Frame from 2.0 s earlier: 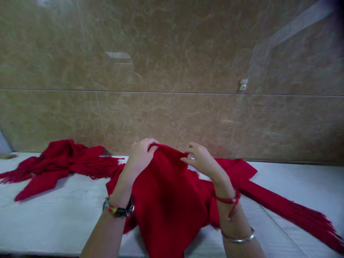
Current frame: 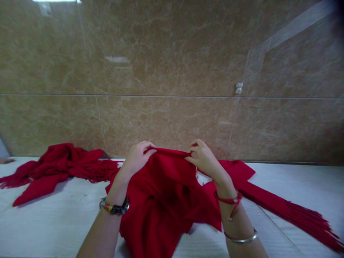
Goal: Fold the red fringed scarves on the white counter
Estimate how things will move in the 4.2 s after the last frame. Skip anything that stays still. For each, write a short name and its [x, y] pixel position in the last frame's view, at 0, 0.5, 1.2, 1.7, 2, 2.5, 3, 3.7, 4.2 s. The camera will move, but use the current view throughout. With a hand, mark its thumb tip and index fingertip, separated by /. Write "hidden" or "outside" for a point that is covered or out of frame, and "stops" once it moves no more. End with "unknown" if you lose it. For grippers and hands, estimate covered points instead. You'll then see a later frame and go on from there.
red fringed scarf: [164, 201] [162, 194] [166, 204] [167, 200] [167, 202] [167, 201] [171, 207] [162, 202] [165, 206]
left hand: [155, 150]/[155, 151] [127, 143]/[130, 142] [164, 156]/[167, 157] [145, 145]/[146, 146] [139, 146]/[141, 146] [132, 147]/[133, 146] [163, 151]/[166, 153] [147, 154]/[147, 149] [166, 153]/[170, 157]
right hand: [186, 157]/[188, 157] [186, 156]/[186, 153] [184, 162]/[182, 162] [185, 156]/[181, 153] [179, 163]/[177, 159] [190, 154]/[185, 153] [181, 157]/[180, 158] [192, 158]/[185, 156] [187, 160]/[185, 161]

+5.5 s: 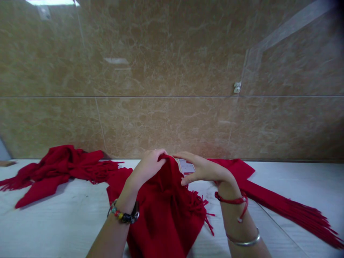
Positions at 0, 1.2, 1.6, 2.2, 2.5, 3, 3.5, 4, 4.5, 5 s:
red fringed scarf: [164, 208] [157, 208] [144, 192] [156, 184] [156, 182] [165, 210] [165, 212] [176, 208] [173, 205] [179, 203]
left hand: [164, 158]/[169, 160] [143, 222]/[156, 198] [123, 192]/[135, 182] [173, 208]/[177, 198] [181, 219]/[193, 218] [171, 201]/[170, 188] [202, 165]/[200, 164] [198, 150]/[200, 150] unknown
right hand: [180, 185]/[170, 159] [188, 190]/[184, 177] [183, 193]/[175, 195] [208, 152]/[208, 142] [212, 144]/[216, 129] [206, 189]/[202, 183] [225, 206]/[215, 189] [237, 200]/[231, 175] [248, 204]/[237, 188] [255, 202]/[240, 186]

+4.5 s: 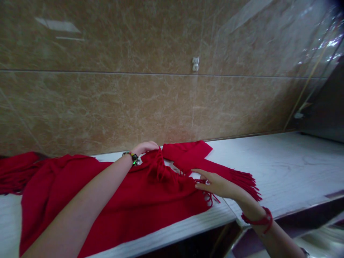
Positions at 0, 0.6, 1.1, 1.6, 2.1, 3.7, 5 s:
red fringed scarf: [121, 204] [123, 202] [140, 199] [120, 193] [131, 197] [121, 203] [132, 185]
right hand: [197, 184]/[191, 171] [200, 183]/[189, 170] [221, 181]/[207, 170] [183, 174]/[182, 164] [178, 152]/[173, 148] [174, 174]/[171, 162] [188, 143]/[188, 141]

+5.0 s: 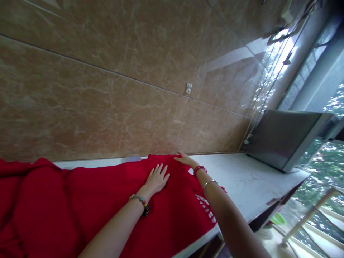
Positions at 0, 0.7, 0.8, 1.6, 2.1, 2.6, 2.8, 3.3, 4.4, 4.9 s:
red fringed scarf: [105, 204] [109, 202] [108, 202] [108, 200] [110, 201] [110, 202] [112, 201] [111, 202] [107, 202] [103, 207]
right hand: [175, 157]/[174, 154] [188, 149]/[185, 145] [193, 146]/[190, 144] [181, 171]/[178, 168] [179, 169]/[181, 167] [189, 165]/[192, 166] [192, 158]/[190, 159] [184, 159]/[185, 158] [179, 156]/[177, 154] [169, 157]/[170, 155]

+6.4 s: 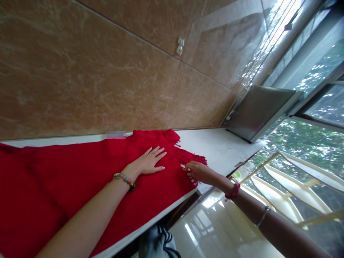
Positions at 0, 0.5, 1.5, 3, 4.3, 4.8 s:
red fringed scarf: [85, 187] [87, 185] [85, 188] [82, 187] [77, 203] [88, 192]

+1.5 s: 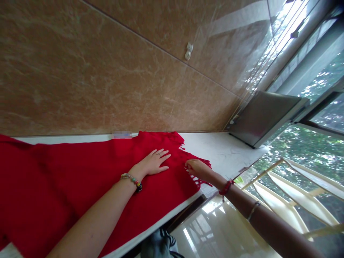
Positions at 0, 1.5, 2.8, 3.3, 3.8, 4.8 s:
red fringed scarf: [91, 186] [89, 185] [84, 200] [94, 191] [86, 215] [100, 207]
left hand: [168, 168]/[170, 156] [167, 167]/[170, 156] [76, 150]/[80, 146] [52, 138]/[50, 139] outside [99, 179]/[96, 178]
right hand: [191, 169]/[187, 168] [183, 157]/[181, 156] [145, 137]/[144, 134] [159, 135]/[158, 134] [196, 166]/[194, 172] [168, 161]/[165, 161]

